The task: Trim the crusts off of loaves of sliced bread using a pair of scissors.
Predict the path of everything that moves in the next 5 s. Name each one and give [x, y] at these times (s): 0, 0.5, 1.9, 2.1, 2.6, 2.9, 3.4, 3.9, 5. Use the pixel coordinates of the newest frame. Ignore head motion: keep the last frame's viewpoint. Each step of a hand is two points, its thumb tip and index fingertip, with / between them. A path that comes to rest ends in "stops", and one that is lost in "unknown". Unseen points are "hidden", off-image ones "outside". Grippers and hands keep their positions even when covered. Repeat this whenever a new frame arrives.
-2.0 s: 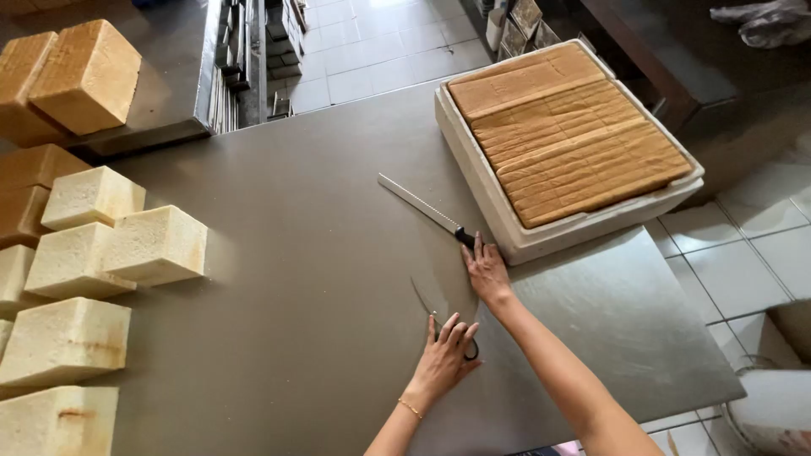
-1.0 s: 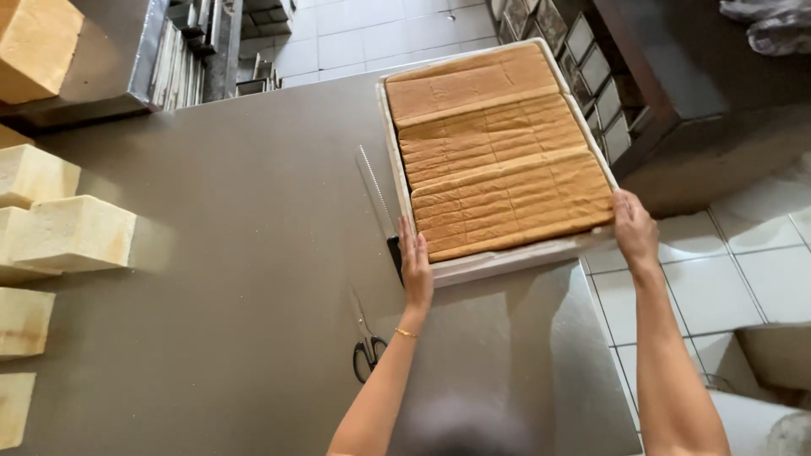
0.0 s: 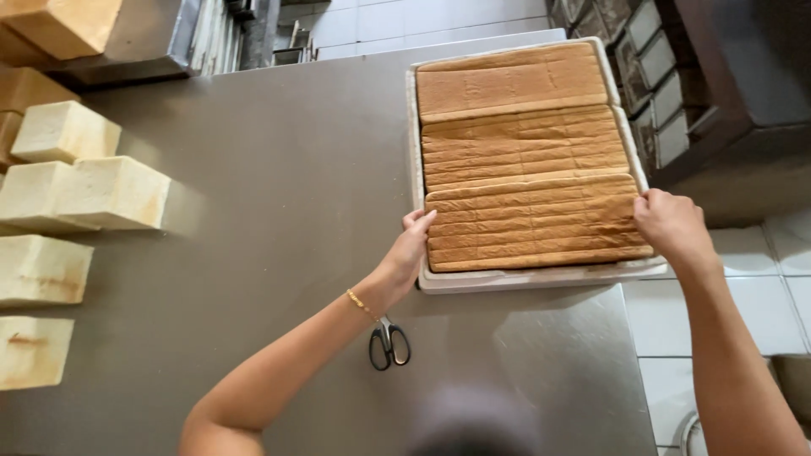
black-handled scissors: [387, 336] [387, 336] [387, 336] [387, 336] [388, 348] [401, 338] outside outside outside
long brown bread loaf: [535, 225] [526, 222] [180, 399] [181, 401] [193, 399] [239, 370] [268, 359] [279, 372] [283, 373]
left hand: [432, 213]/[428, 210] [445, 210]/[428, 209] outside outside [148, 434]/[159, 388] [205, 419]/[199, 381] [247, 273]/[222, 242] [268, 267]/[259, 275] [265, 259]/[263, 282]
right hand: [643, 202]/[645, 213] [626, 192]/[642, 177] [224, 299]/[236, 269] [188, 303]/[194, 272] [386, 387]/[394, 366] [393, 373]/[411, 361] outside outside outside

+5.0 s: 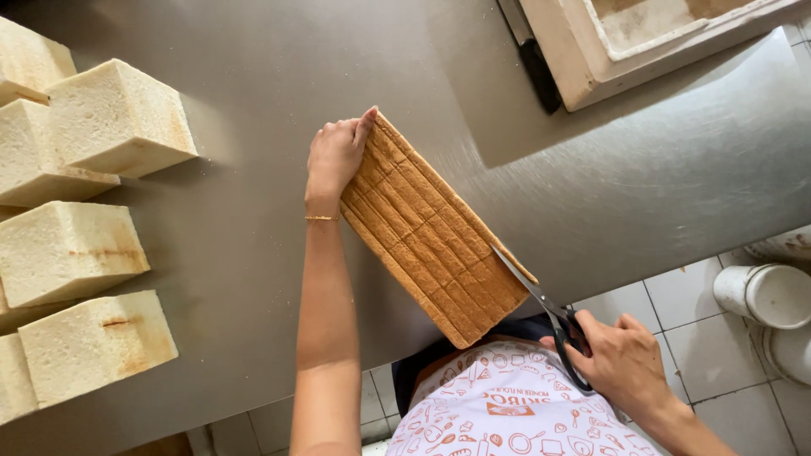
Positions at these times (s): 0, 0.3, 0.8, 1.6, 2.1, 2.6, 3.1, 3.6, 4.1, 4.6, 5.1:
black-handled scissors: [550, 310] [541, 303] [537, 295] [519, 279] [511, 268] [500, 255] [492, 246] [487, 243] [472, 225] [466, 215] [459, 207]
left hand: [373, 110]/[362, 150] [373, 112]/[365, 147] [375, 113]/[363, 150] [376, 115]/[358, 157] [375, 114]/[365, 151] [376, 116]/[365, 152] [376, 115]/[371, 136] [374, 114]/[369, 143] [363, 103]/[371, 151] stops
right hand: [544, 348]/[586, 341] [533, 339]/[574, 337] [532, 329]/[575, 329] [516, 314]/[562, 315] [508, 310]/[552, 304] [495, 290]/[537, 281] [492, 279]/[535, 279] [486, 277]/[531, 274] [484, 262]/[511, 253] [479, 254]/[508, 244] [472, 245]/[500, 237]

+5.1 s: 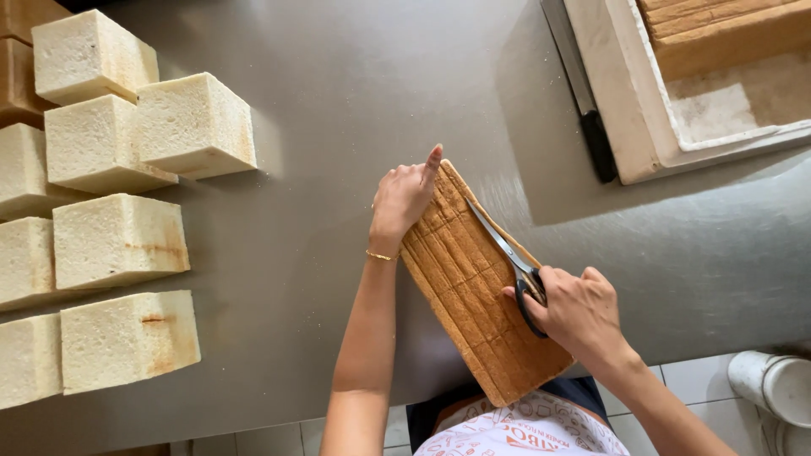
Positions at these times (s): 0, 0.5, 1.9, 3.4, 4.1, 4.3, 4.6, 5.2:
black-handled scissors: [520, 263] [506, 245] [490, 222] [479, 206] [624, 337] [546, 364] [521, 313] [536, 281]
long brown bread loaf: [482, 285] [485, 285] [484, 284] [484, 284] [444, 322] [404, 377] [386, 366] [424, 257]
left hand: [437, 149]/[428, 200] [438, 149]/[425, 203] [439, 149]/[430, 198] [438, 149]/[423, 199] [365, 237]/[366, 219] [284, 358]/[300, 333] [264, 391]/[281, 367] [359, 336]/[343, 296]
right hand: [520, 298]/[548, 295] [508, 278]/[536, 273] [495, 256]/[522, 250] [478, 232]/[508, 228] [624, 366]/[618, 384] [560, 393]/[556, 421] [519, 328]/[513, 347] [521, 308]/[509, 301]

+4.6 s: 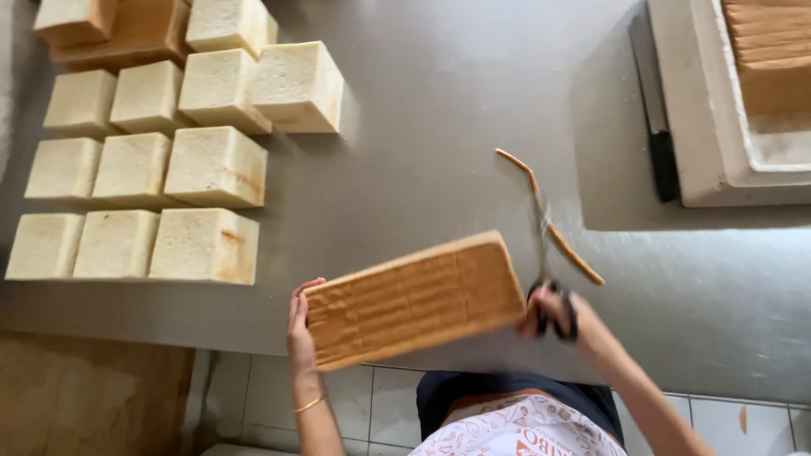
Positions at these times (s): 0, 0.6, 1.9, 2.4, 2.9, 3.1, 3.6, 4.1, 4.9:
black-handled scissors: [546, 281] [566, 258] [584, 367] [577, 364] [571, 363] [573, 359] [568, 347] [558, 329] [571, 334]
long brown bread loaf: [412, 301] [465, 219] [484, 244] stops
left hand: [302, 298]/[320, 283] [397, 258]/[387, 234] [500, 145]/[484, 126] [492, 145]/[473, 129] [487, 143]/[470, 125] [489, 145]/[471, 127] stops
right hand: [541, 293]/[532, 313] [546, 280]/[536, 275] [569, 401]/[605, 391] [561, 396]/[606, 398] [557, 388]/[595, 400] [563, 390]/[602, 405] [552, 377]/[595, 394] [537, 353]/[580, 367] [551, 373]/[606, 384]

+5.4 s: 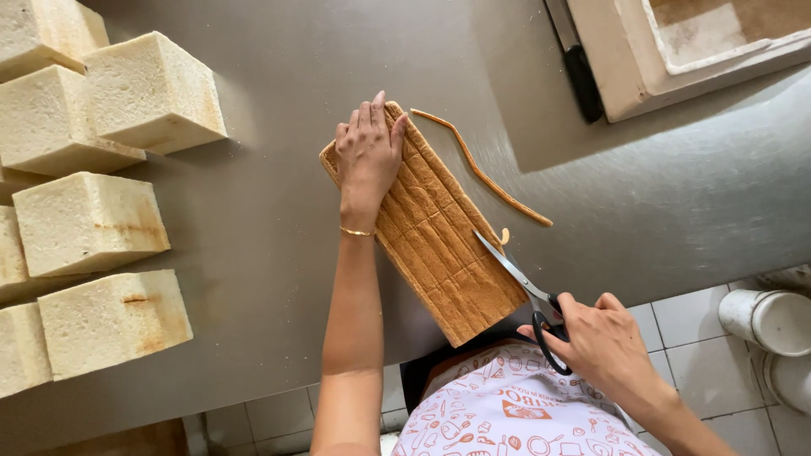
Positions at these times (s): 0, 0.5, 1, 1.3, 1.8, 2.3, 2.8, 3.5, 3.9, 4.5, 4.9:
black-handled scissors: [531, 294] [530, 291] [524, 281] [521, 278] [508, 261] [509, 258] [503, 250] [498, 252] [496, 246] [491, 235] [488, 231]
long brown bread loaf: [426, 227] [426, 226] [427, 226] [425, 225] [425, 226] [427, 227] [428, 229] [439, 250] [437, 250] [442, 248] [444, 250]
left hand: [405, 113]/[378, 92] [406, 113]/[380, 90] [406, 112]/[381, 90] [405, 112]/[380, 90] [405, 112]/[380, 89] [409, 114]/[385, 95] [409, 114]/[386, 96] [408, 137]/[395, 117] [410, 135]/[401, 125] [406, 129]/[399, 123] [403, 130]/[396, 125]
right hand: [519, 337]/[570, 333] [518, 330]/[565, 330] [507, 317]/[554, 318] [507, 315]/[551, 317] [495, 300]/[543, 301] [507, 296]/[539, 289] [501, 287]/[536, 280] [489, 287]/[533, 284] [495, 285]/[522, 275] [491, 274]/[519, 263] [479, 257]/[518, 263]

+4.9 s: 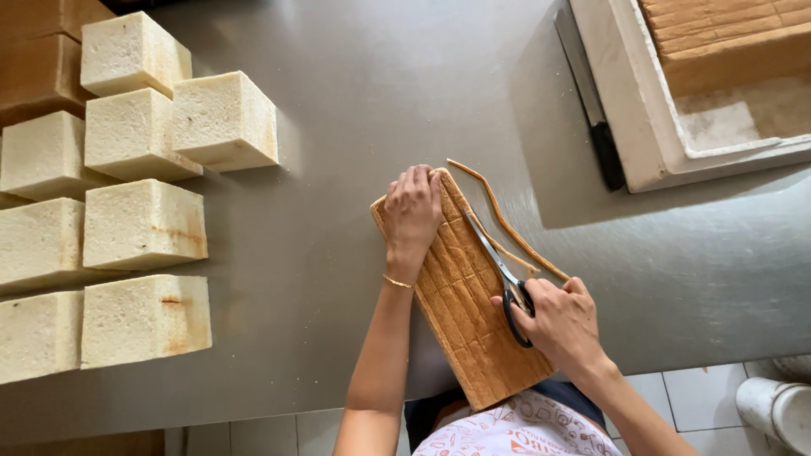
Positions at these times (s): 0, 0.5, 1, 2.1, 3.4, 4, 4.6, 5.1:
black-handled scissors: [507, 276] [502, 268] [494, 251] [485, 235] [476, 214] [497, 213] [566, 263] [517, 269]
long brown bread loaf: [463, 290] [463, 287] [464, 287] [465, 286] [467, 287] [470, 287] [448, 303] [413, 351]
thin crust strip: [502, 220] [502, 220] [502, 220] [502, 220] [502, 220] [499, 202] [534, 205] [534, 205]
thin crust strip: hidden hidden hidden hidden hidden [481, 183] [526, 203] [526, 203]
left hand: [437, 178]/[431, 173] [435, 175]/[428, 179] [435, 175]/[429, 179] [435, 174]/[431, 176] [437, 176]/[432, 175] [436, 176]/[431, 174] [384, 205]/[381, 205] [312, 295]/[303, 278]
right hand: [496, 299]/[532, 310] [501, 300]/[527, 298] [490, 283]/[520, 283] [480, 263]/[510, 263] [470, 238]/[505, 238] [493, 227]/[519, 230] [559, 278]/[570, 298] [536, 301]/[544, 280]

